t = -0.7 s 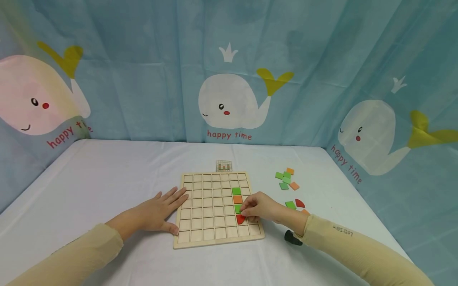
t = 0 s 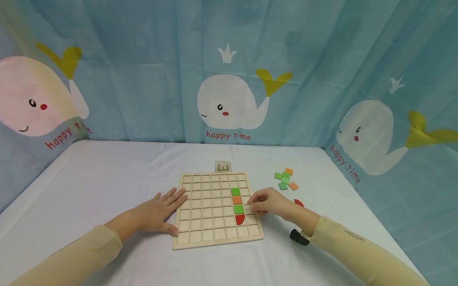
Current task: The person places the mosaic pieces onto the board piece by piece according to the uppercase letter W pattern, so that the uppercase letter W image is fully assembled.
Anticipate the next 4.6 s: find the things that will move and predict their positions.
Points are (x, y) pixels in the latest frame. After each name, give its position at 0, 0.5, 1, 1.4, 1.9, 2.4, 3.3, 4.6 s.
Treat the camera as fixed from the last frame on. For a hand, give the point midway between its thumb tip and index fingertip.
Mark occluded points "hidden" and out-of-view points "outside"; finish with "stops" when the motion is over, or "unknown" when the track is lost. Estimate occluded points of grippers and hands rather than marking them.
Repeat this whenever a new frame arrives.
bright green square tile: (290, 205) (290, 205) (290, 205) (290, 205) (290, 205) (289, 206) (288, 204) (280, 188)
right hand: (245, 208) (260, 190) (277, 185) (285, 200) (286, 206) (285, 207) (285, 207) (277, 188)

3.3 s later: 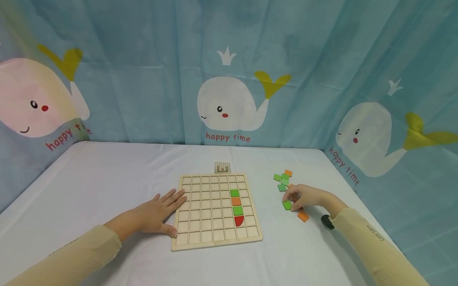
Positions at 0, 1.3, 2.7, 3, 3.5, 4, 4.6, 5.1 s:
bright green square tile: (287, 205) (279, 189) (251, 196) (246, 202) (237, 213) (231, 218) (229, 222) (229, 222)
right hand: (284, 208) (276, 189) (249, 195) (243, 201) (234, 212) (226, 217) (224, 221) (232, 210)

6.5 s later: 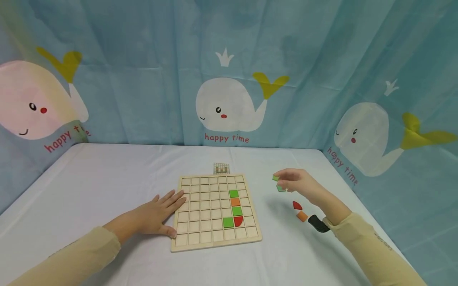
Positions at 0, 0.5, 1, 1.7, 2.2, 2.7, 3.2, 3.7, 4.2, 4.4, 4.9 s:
orange square tile: (291, 188) (291, 188) (291, 188) (291, 188) (291, 188) (292, 188) (291, 187) (295, 183) (288, 184) (285, 185) (276, 187)
right hand: (272, 181) (281, 178) (285, 176) (287, 181) (290, 188) (290, 191) (290, 191) (292, 185) (287, 183) (284, 184) (274, 185)

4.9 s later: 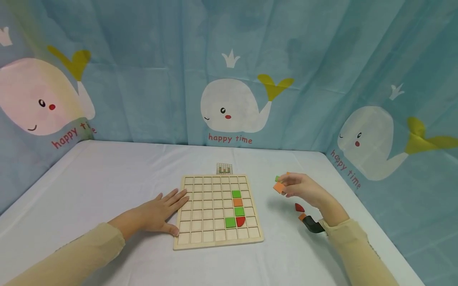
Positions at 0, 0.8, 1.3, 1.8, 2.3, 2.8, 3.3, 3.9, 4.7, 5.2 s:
orange square tile: (279, 188) (262, 192) (253, 200) (244, 208) (232, 216) (225, 218) (220, 220) stops
right hand: (276, 186) (259, 192) (250, 199) (241, 208) (228, 216) (219, 218) (214, 222) (212, 221) (243, 196) (266, 183)

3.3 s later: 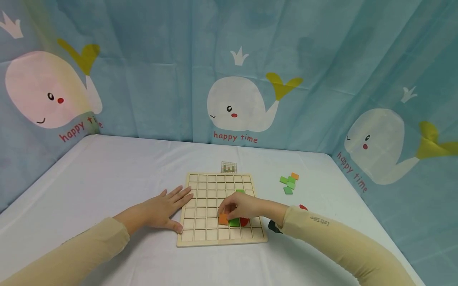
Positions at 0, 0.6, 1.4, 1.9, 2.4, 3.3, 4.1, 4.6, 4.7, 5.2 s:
teal green square tile: (288, 191) (288, 191) (288, 191) (288, 191) (288, 191) (288, 191) (289, 193) (289, 190) (288, 189) (278, 188)
right hand: (217, 220) (216, 220) (248, 196) (271, 184) (284, 185) (284, 194) (285, 196) (284, 192) (283, 191) (273, 187)

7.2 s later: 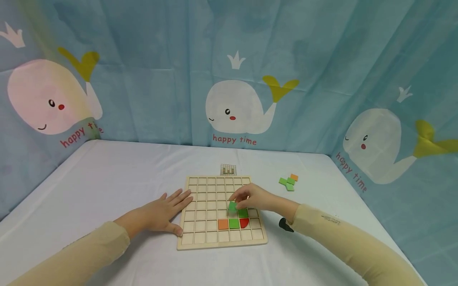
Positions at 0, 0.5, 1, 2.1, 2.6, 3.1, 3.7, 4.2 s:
teal green square tile: (233, 207) (224, 211) stops
right hand: (227, 207) (218, 212) (216, 215) (240, 198) (255, 188) (270, 180) (283, 173) (290, 171)

